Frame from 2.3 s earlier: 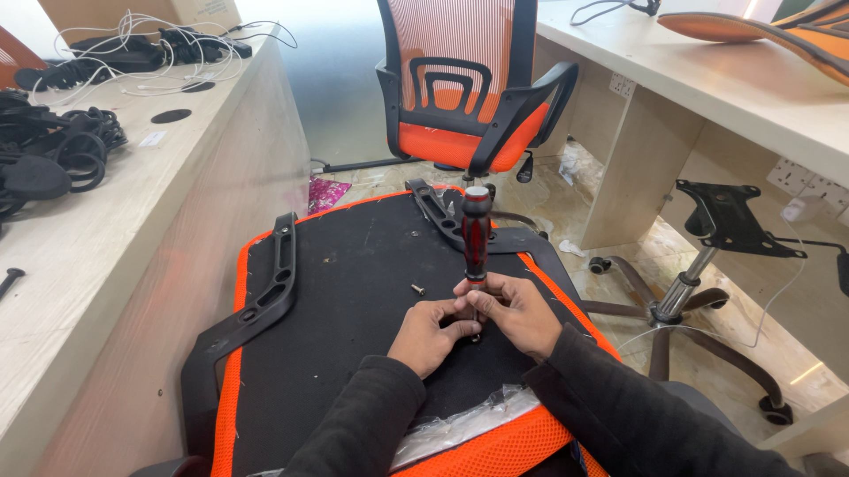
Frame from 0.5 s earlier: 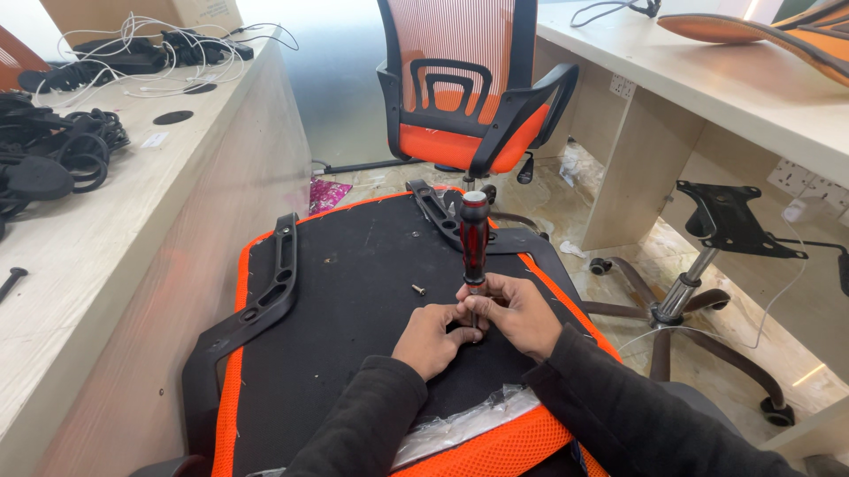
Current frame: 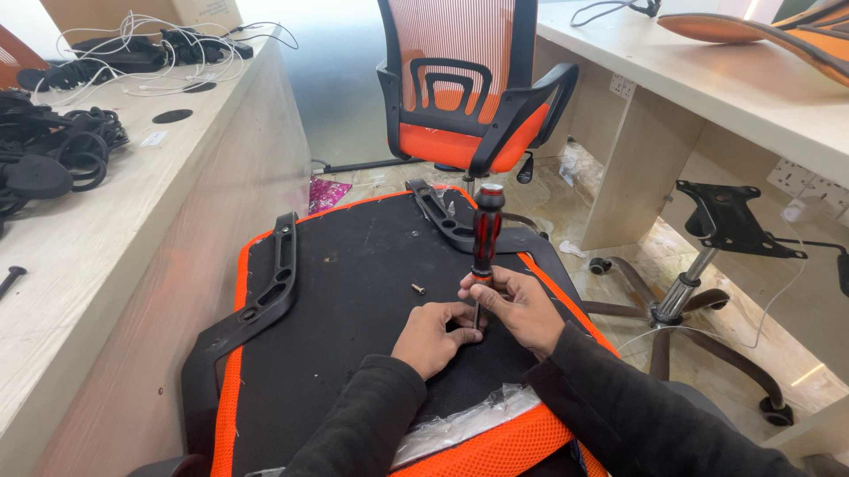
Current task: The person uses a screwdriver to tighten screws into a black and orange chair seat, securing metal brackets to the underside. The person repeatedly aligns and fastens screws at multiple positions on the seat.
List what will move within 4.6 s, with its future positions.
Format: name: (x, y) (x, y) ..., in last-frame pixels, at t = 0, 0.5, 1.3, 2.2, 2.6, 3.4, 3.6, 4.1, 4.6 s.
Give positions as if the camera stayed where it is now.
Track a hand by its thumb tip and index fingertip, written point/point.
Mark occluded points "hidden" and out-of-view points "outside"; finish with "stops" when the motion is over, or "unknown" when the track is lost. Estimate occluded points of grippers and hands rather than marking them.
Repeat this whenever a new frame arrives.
red and black screwdriver: (483, 260) (479, 261) (476, 259) (351, 248) (337, 256) (309, 265) (276, 259) (290, 262) (296, 261)
black and orange chair seat with armrests: (395, 326) (395, 326) (395, 326) (395, 326) (389, 312) (397, 309) stops
small silver screw: (418, 289) (418, 289) (418, 289) (417, 283) (375, 258) (357, 252) (353, 250) (342, 247) (336, 247)
left hand: (478, 336)/(480, 325) (481, 334)/(481, 323) (478, 316)/(482, 310) (350, 270)/(364, 280) (330, 272)/(338, 275) (302, 282)/(308, 279) (278, 276)/(291, 274) (287, 279)/(295, 278) (293, 281)/(292, 275)
right hand: (475, 293)/(469, 290) (481, 285)/(472, 265) (472, 275)/(469, 262) (418, 283)/(415, 277) (382, 257)/(378, 254) (332, 247)/(337, 242) (335, 240)/(335, 236) (346, 241)/(347, 238) (335, 245)/(342, 240)

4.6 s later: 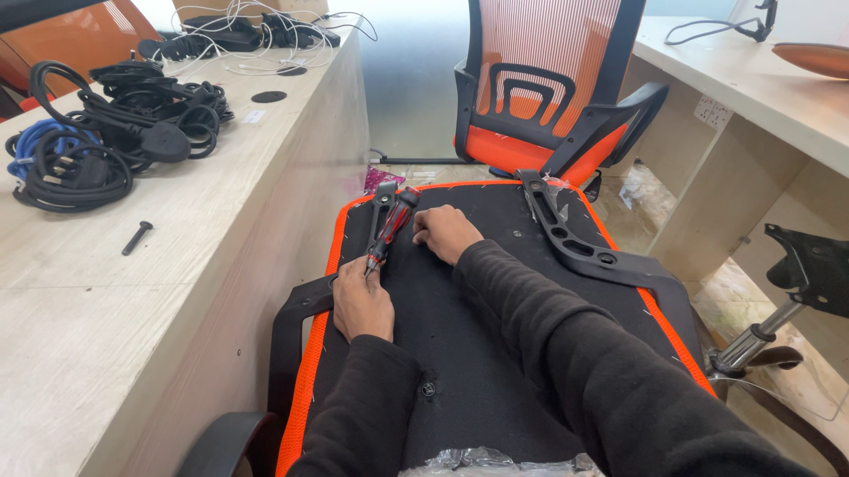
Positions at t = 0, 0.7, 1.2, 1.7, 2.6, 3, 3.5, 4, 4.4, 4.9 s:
small silver screw: (417, 240) (415, 240) (430, 225) (423, 231) (416, 239) hidden hidden hidden hidden hidden
right hand: (414, 238)/(420, 234) (420, 242)/(415, 237) (423, 220)/(424, 218) (417, 234)/(422, 230) (415, 238)/(421, 236) stops

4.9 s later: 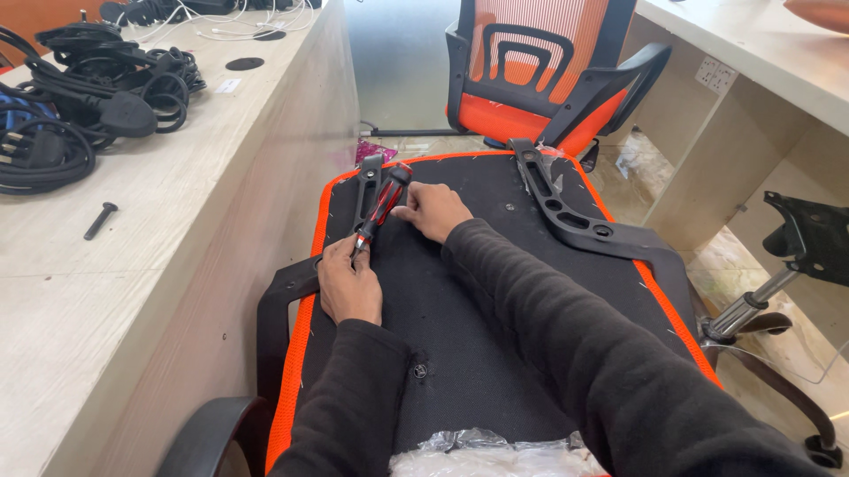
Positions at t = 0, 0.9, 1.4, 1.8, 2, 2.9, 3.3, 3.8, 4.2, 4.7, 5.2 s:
red and black screwdriver: (369, 228) (356, 228) (296, 250) (291, 250) (292, 247) (378, 260) (387, 176) (421, 166) (444, 145) (383, 144) (382, 153)
left hand: (366, 247)/(363, 238) (342, 252)/(336, 240) (289, 268)/(287, 262) (287, 266)/(293, 263) (288, 267)/(294, 263) (350, 265)/(363, 240) (400, 172)/(415, 178) (443, 188)/(428, 175) (398, 223)/(403, 211) (385, 223)/(387, 203) (384, 220)/(382, 200)
right hand: (400, 216)/(415, 210) (421, 220)/(426, 206) (564, 247)/(602, 222) (567, 258)/(605, 236) (572, 256)/(608, 233) (465, 241)/(466, 226) (406, 229)/(397, 207) (421, 221)/(412, 213) (427, 195)/(421, 195) (396, 194)/(388, 194) (395, 197)/(388, 196)

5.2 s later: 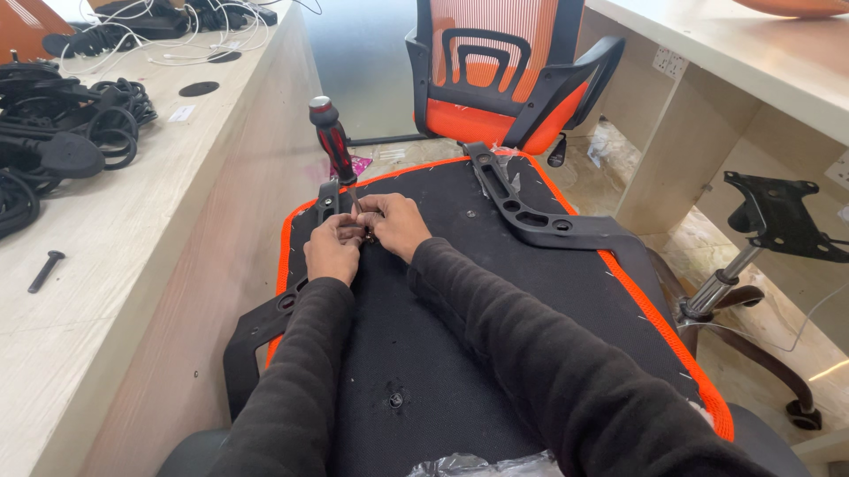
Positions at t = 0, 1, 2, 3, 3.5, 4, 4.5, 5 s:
left hand: (355, 239)/(351, 218) (369, 227)/(361, 216) (364, 222)/(364, 217) (363, 226)/(355, 228) (363, 228)/(363, 220) (365, 233)/(364, 223) stops
right hand: (363, 215)/(356, 215) (361, 219)/(356, 209) (347, 197)/(347, 192) (340, 211)/(350, 205) (345, 200)/(346, 199) (346, 199)/(344, 198) (343, 209)/(350, 205) (348, 201)/(351, 198)

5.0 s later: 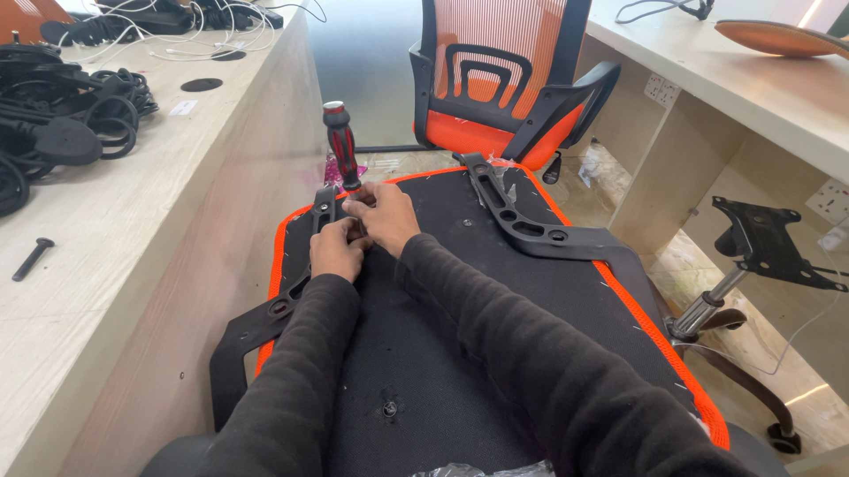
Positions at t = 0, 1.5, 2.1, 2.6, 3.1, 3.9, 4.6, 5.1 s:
right hand: (349, 204)/(352, 201) (342, 213)/(349, 210) (340, 213)/(352, 207) (342, 211)/(343, 206) (337, 208)/(336, 190) (325, 196)/(327, 188) (332, 188)/(350, 169) (331, 190)/(340, 173)

